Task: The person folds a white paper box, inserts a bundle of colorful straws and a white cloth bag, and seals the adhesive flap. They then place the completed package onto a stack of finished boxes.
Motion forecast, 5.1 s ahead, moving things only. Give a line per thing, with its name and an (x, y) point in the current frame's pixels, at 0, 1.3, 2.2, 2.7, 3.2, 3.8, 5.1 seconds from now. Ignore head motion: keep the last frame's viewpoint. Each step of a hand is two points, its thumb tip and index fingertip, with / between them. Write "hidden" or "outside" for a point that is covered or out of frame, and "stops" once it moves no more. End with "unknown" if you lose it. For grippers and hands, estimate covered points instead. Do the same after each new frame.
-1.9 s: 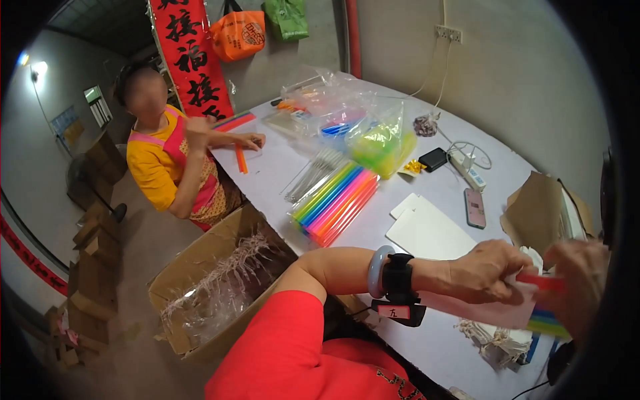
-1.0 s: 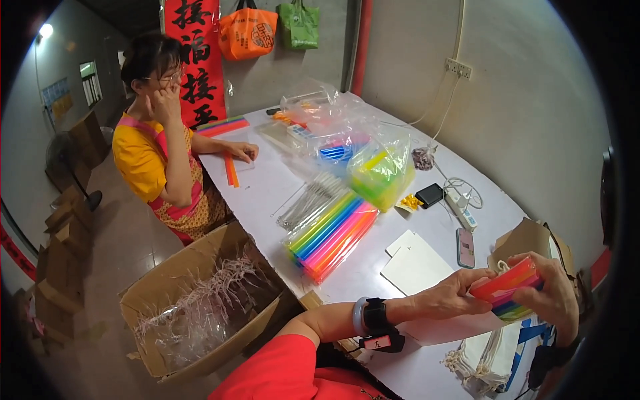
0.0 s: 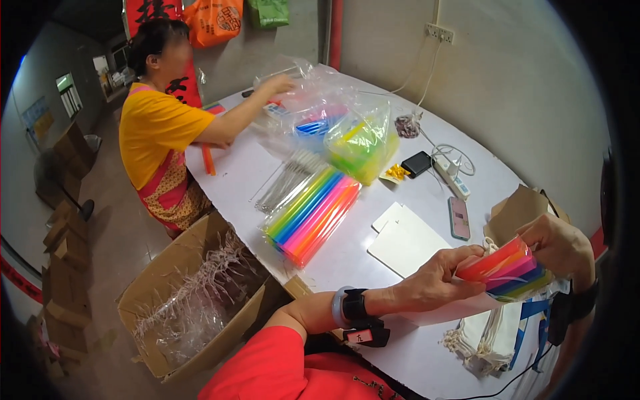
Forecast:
white paper box: (445, 308) (469, 329) (477, 316) (481, 315) (482, 312) (482, 307) (480, 316)
bundle of colorful straws: (505, 272) (492, 313) (485, 305) (486, 310) (487, 307) hidden hidden
white cloth drawstring bag: (490, 246) (506, 285) (490, 291) (488, 295) (492, 294) (491, 293) hidden
left hand: (479, 296)/(491, 270) (481, 298)/(473, 299) (473, 291)/(476, 280) (479, 277)/(492, 265) (472, 283)/(492, 286) (475, 293)/(495, 285) (489, 305)/(513, 300)
right hand: (510, 271)/(512, 263) (507, 306)/(510, 294) (499, 312)/(508, 302) (502, 310)/(507, 306) (505, 297)/(513, 301) (496, 307)/(508, 300) (533, 293)/(517, 277)

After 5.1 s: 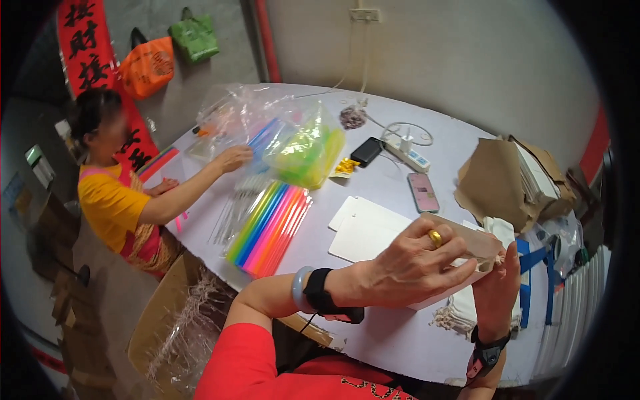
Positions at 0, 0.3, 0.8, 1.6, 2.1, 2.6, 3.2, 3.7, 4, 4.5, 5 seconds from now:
white paper box: (445, 285) (443, 276) (434, 287) (419, 284) (428, 273) (434, 281) (436, 273) (431, 283) (426, 272) (428, 287) (418, 286)
left hand: (449, 272)/(476, 262) (438, 273)/(469, 263) (456, 274)/(470, 263) (420, 255)/(430, 243) (416, 248)/(428, 241) (424, 250)/(432, 236) (431, 254)/(437, 244) (429, 258)/(426, 249) (436, 247)/(438, 215) (438, 269)/(451, 266) (436, 281)/(452, 271)
right hand: (509, 242)/(483, 230) (495, 246)/(474, 238) (495, 247)/(482, 233) (474, 255)/(468, 234) (463, 258)/(457, 245) (473, 260)/(465, 240) (501, 250)/(491, 238) (492, 270)/(485, 261) (485, 266)/(489, 263) (470, 275)/(475, 274) (482, 286)/(487, 267)

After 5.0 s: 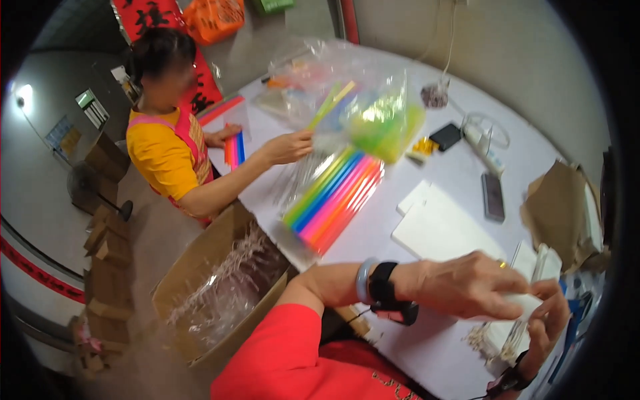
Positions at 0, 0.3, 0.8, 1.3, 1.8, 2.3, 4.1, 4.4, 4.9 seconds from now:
white paper box: (480, 310) (486, 303) (504, 307) (507, 308) (506, 317) (509, 300) (512, 337) (494, 352) (501, 345)
left hand: (498, 311)/(518, 308) (494, 299)/(515, 287) (506, 279)/(514, 271) (497, 304)/(507, 288) (498, 303)/(513, 293) (496, 277)/(518, 274) (515, 315)/(522, 302) (502, 320)/(508, 303) (512, 314)/(517, 297)
right hand: (531, 332)/(540, 312) (507, 311)/(519, 300) (527, 292)/(527, 284) (507, 324)/(526, 302) (509, 313)/(529, 299) (518, 305)/(541, 288) unknown

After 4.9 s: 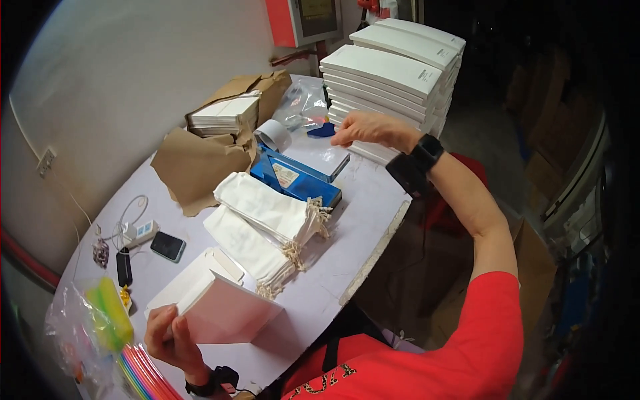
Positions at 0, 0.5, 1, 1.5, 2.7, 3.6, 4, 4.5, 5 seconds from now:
white paper box: (225, 313) (222, 318) (210, 320) (202, 328) (205, 328) (406, 231) (375, 184) (363, 194) (363, 194)
white paper box: (190, 285) (190, 285) (190, 285) (190, 285) (190, 285) (190, 285) (190, 285) (204, 299) (215, 307)
piece of clear tape: (330, 152) (345, 185) (275, 326) (194, 294) hidden hidden hidden hidden hidden
left hand: (180, 319)/(170, 310) (179, 321)/(168, 313) (182, 305)/(177, 299) (171, 307)/(182, 296) (181, 312)/(165, 300) (312, 275)/(306, 260) (253, 286)/(250, 281) (206, 300)/(185, 288) (202, 311)/(183, 294)
right hand: (329, 147)/(339, 151) (347, 177)/(351, 181) (269, 332)/(275, 312) (204, 309)/(213, 297) (201, 306)/(196, 297) (444, 253)/(439, 248) (403, 196)/(406, 184) (235, 285)/(227, 271) (227, 285)/(223, 280)

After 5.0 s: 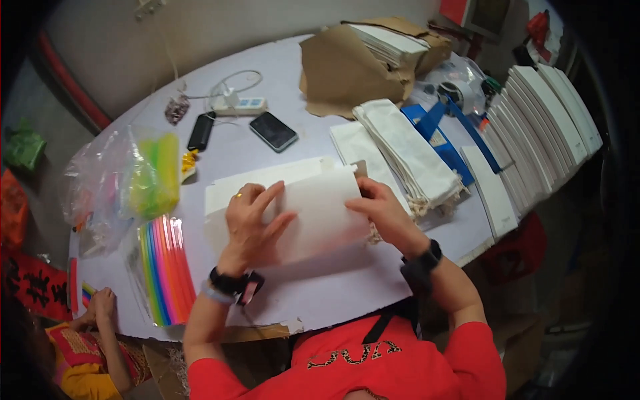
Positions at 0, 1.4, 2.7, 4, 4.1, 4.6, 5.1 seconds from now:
white paper box: (300, 220) (353, 328) (324, 216) (316, 230) (316, 232) (318, 234) (319, 239)
left hand: (290, 219)/(279, 191) (329, 319)/(319, 319) (282, 252)/(259, 235) (276, 236)/(267, 224) (281, 240)/(271, 228) (276, 231)/(274, 214) (280, 251)/(285, 232)
right hand: (342, 205)/(336, 197) (386, 295)/(391, 286) (395, 196)/(417, 122) (363, 206)/(365, 192) (361, 213)/(364, 197) (360, 200)/(356, 189) (361, 218)/(361, 201)

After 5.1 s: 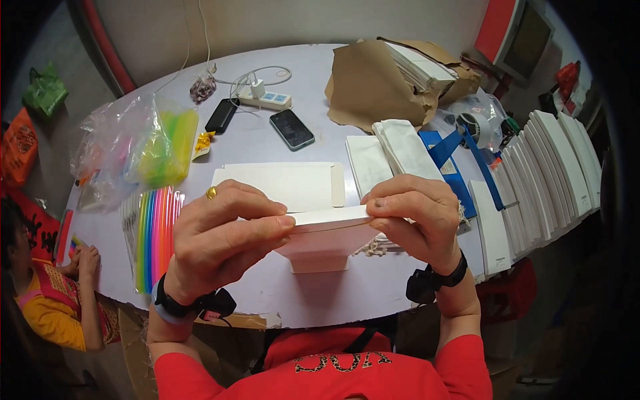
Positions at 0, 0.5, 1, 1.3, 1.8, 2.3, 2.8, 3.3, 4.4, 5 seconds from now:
white paper box: (322, 238) (316, 253) (312, 243) (346, 242) (337, 239) (331, 238) (347, 225) (324, 244) (324, 235) (326, 230)
piece of clear tape: hidden hidden hidden hidden hidden (510, 190) (468, 197) (327, 214) (318, 188) (327, 181)
left hand: (284, 238)/(294, 221) (274, 250)/(274, 235) (278, 240)/(271, 227) (299, 234)/(288, 222) (270, 225)/(271, 210) (262, 219)/(264, 206) (295, 205)/(293, 193) (291, 193)/(296, 181) (307, 199)/(295, 182) (300, 189)/(293, 175)
right hand: (370, 224)/(374, 207) (365, 244)/(374, 216) (341, 229)/(341, 194) (351, 228)/(349, 202) (502, 182)/(500, 192) (515, 191)/(513, 199) (483, 233)/(480, 237) (346, 224)/(358, 210) (340, 186)/(348, 176) (351, 212)/(349, 196)

